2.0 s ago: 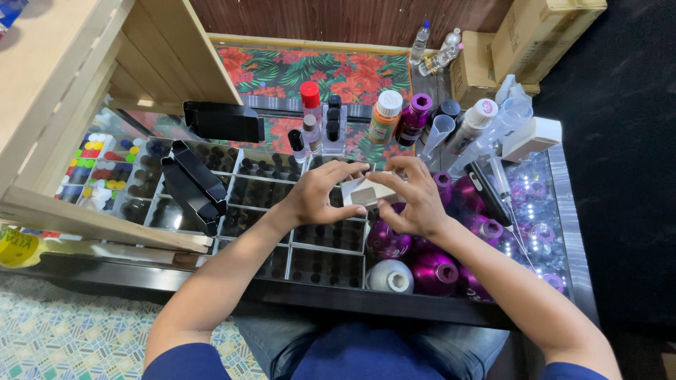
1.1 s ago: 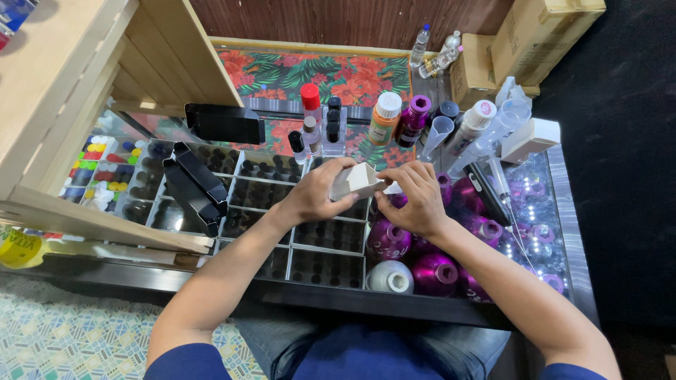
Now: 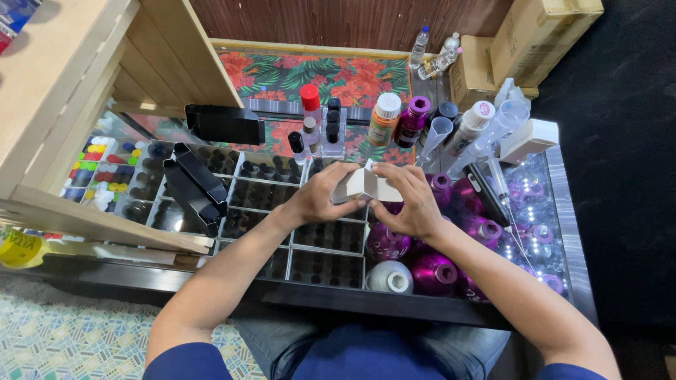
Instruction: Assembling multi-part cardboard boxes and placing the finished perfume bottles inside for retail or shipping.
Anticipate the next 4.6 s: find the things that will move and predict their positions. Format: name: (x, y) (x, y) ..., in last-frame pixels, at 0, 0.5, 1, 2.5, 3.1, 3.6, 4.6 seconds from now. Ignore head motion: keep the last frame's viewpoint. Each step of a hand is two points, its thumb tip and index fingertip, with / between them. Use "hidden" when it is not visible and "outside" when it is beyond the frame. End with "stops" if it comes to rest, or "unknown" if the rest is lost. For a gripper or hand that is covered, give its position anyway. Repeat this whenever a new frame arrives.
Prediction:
small white cardboard box: (359, 187) (360, 190) (345, 197) (315, 187) (351, 178) (355, 178) (363, 175)
small clear perfume bottle with black cap: (298, 148) (298, 148) (298, 148) (336, 164) (361, 177) (363, 177) hidden
left hand: (367, 205)/(364, 169) (366, 207)/(366, 173) (352, 215)/(351, 177) (323, 208)/(307, 175) (369, 205)/(362, 167) (363, 199)/(356, 180) (350, 175)/(353, 163)
right hand: (371, 199)/(372, 170) (373, 203)/(375, 168) (365, 205)/(358, 179) (335, 170)/(345, 139) (365, 185)/(357, 167) (382, 183)/(361, 163) (374, 166)/(372, 151)

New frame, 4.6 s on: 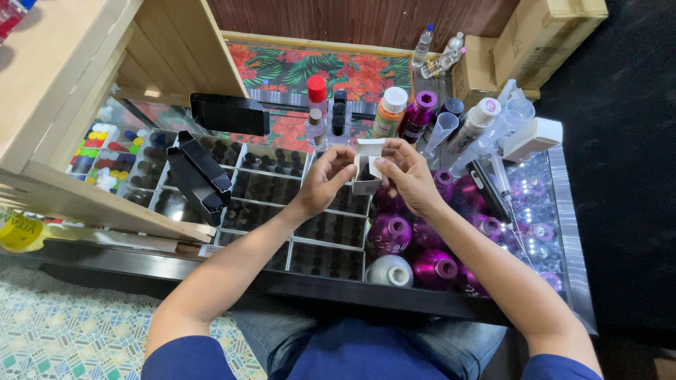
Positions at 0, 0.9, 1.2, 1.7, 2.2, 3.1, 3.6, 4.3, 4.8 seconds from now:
small white cardboard box: (367, 169) (366, 168) (367, 169) (365, 166) (367, 166) (404, 175) (547, 159) stops
left hand: (354, 168)/(357, 156) (362, 179)/(362, 167) (362, 181)/(363, 173) (362, 182)/(357, 174) (363, 176)/(363, 171) (399, 179)/(400, 173) (527, 170)/(555, 158) (528, 172)/(557, 148) (520, 171)/(546, 139)
right hand: (378, 160)/(377, 145) (373, 175)/(372, 170) (375, 176)/(373, 173) (369, 186)/(367, 171) (370, 178)/(370, 172) (404, 182)/(414, 161) (556, 171)/(568, 156) (541, 168)/(566, 138) (546, 174)/(560, 134)

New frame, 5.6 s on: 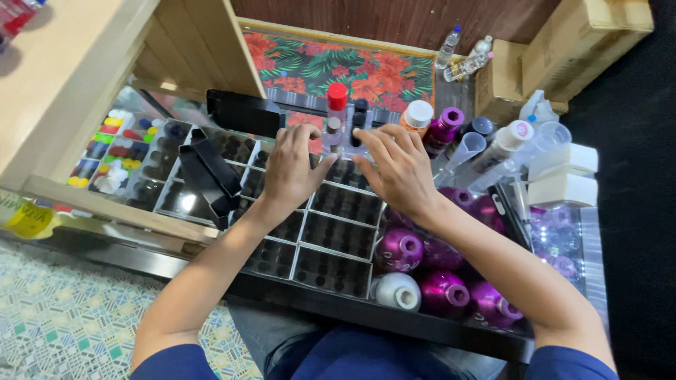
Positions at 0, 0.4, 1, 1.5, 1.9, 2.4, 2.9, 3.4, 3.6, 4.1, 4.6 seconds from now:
clear perfume bottle with silver cap: (333, 135) (323, 141) (321, 148) (510, 223) (599, 234) (608, 202) hidden hidden hidden (603, 190) (603, 190)
tall bottle with red cap: (336, 110) (336, 110) (336, 110) (336, 110) (336, 110) (336, 110) (336, 110) (336, 110) (336, 110) (336, 110) (313, 127)
left hand: (334, 160)/(318, 136) (336, 159)/(325, 125) (325, 165)/(317, 136) (494, 237)/(497, 206) (566, 250)/(577, 224) (588, 191)/(617, 179) (607, 187)/(613, 176) (607, 193)/(619, 173) (601, 199)/(599, 184) (347, 117)/(340, 84) (313, 142)/(311, 112)
right hand: (355, 155)/(356, 130) (329, 138)/(330, 114) (322, 156)/(319, 132) (500, 229)/(528, 204) (590, 238)/(625, 223) (588, 196)/(617, 180) (601, 200)/(634, 181) (608, 196)/(653, 176) (600, 199)/(632, 178) (360, 144)/(371, 100) (317, 135)/(315, 101)

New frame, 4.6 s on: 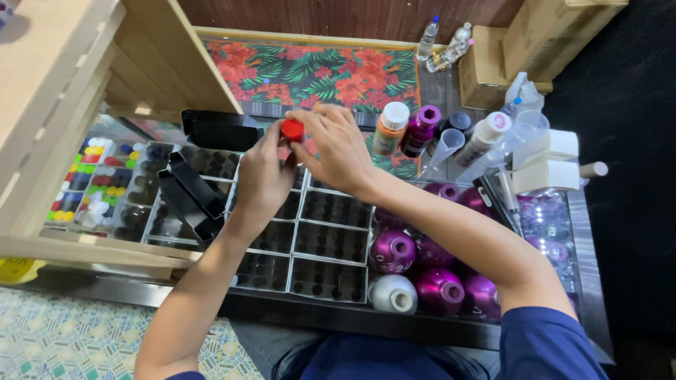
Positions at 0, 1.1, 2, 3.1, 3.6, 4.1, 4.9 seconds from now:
tall bottle with red cap: (290, 138) (588, 191) (581, 189) (567, 196) stops
black cardboard box: (221, 130) (221, 130) (221, 130) (221, 130) (220, 128) (313, 194) (379, 213)
left hand: (293, 153)/(287, 123) (568, 191)/(622, 172) (573, 187)/(612, 172) (320, 174)/(320, 165) (256, 160)/(245, 145) (308, 221)/(311, 187) (375, 217)/(376, 199)
right hand: (295, 147)/(289, 113) (594, 192)/(632, 174) (586, 193)/(625, 172) (345, 205)/(333, 183) (250, 141)/(246, 110) (328, 186)/(325, 168) (419, 186)/(404, 174)

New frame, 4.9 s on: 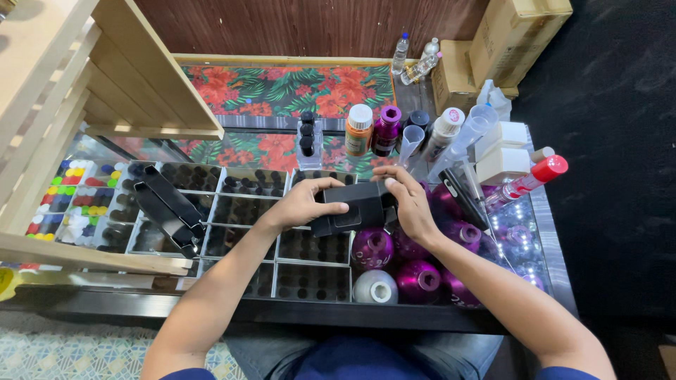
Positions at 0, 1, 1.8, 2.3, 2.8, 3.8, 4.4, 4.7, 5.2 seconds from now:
black cardboard box: (353, 207) (353, 195) (349, 186) (354, 191) (344, 198) (350, 206) (355, 208) (354, 208) (359, 206)
left hand: (349, 210)/(349, 194) (353, 185)/(350, 170) (354, 198)/(341, 164) (360, 202)/(348, 158) (340, 181)/(350, 160) (354, 192)/(353, 167) (359, 202)/(356, 168) (359, 199)/(355, 166) (353, 192)/(343, 175)
right hand: (388, 179)/(374, 170) (360, 200)/(373, 172) (370, 190)/(374, 171) (384, 181)/(386, 159) (378, 185)/(376, 177) (382, 181)/(376, 172) (382, 181)/(381, 173) (381, 181)/(379, 175) (378, 180)/(374, 164)

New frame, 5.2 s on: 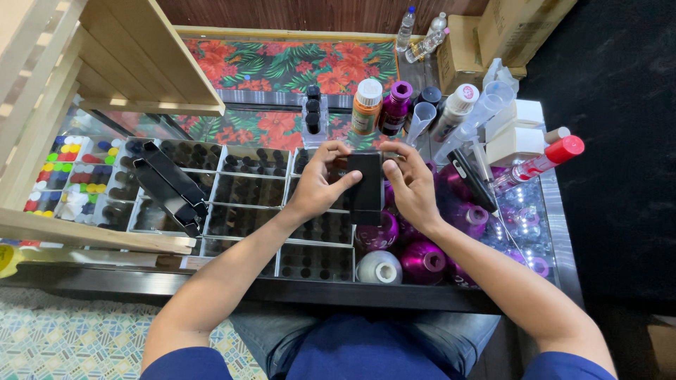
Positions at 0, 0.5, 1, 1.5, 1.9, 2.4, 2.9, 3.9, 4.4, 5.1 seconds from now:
black cardboard box: (365, 187) (364, 177) (358, 162) (354, 173) (347, 179) (308, 175) (307, 173) (362, 166) (358, 168) (366, 164)
square glass perfume bottle with black cap: (314, 132) (314, 132) (314, 132) (314, 132) (314, 132) (314, 132) (319, 140) (386, 150) (370, 158) (372, 159)
left hand: (360, 172)/(349, 155) (360, 176)/(335, 174) (355, 189)/(345, 148) (353, 196)/(351, 152) (356, 206)/(354, 160) (318, 199)/(311, 161) (318, 198)/(313, 151) (376, 185)/(364, 154) (373, 188)/(363, 170) (369, 190)/(361, 174)
right hand: (386, 160)/(382, 143) (388, 185)/(372, 166) (376, 175)/(378, 161) (368, 193)/(377, 148) (359, 201)/(374, 144) (334, 146)/(332, 121) (325, 149)/(331, 128) (393, 160)/(406, 138) (377, 165)/(384, 144) (392, 165)/(390, 138)

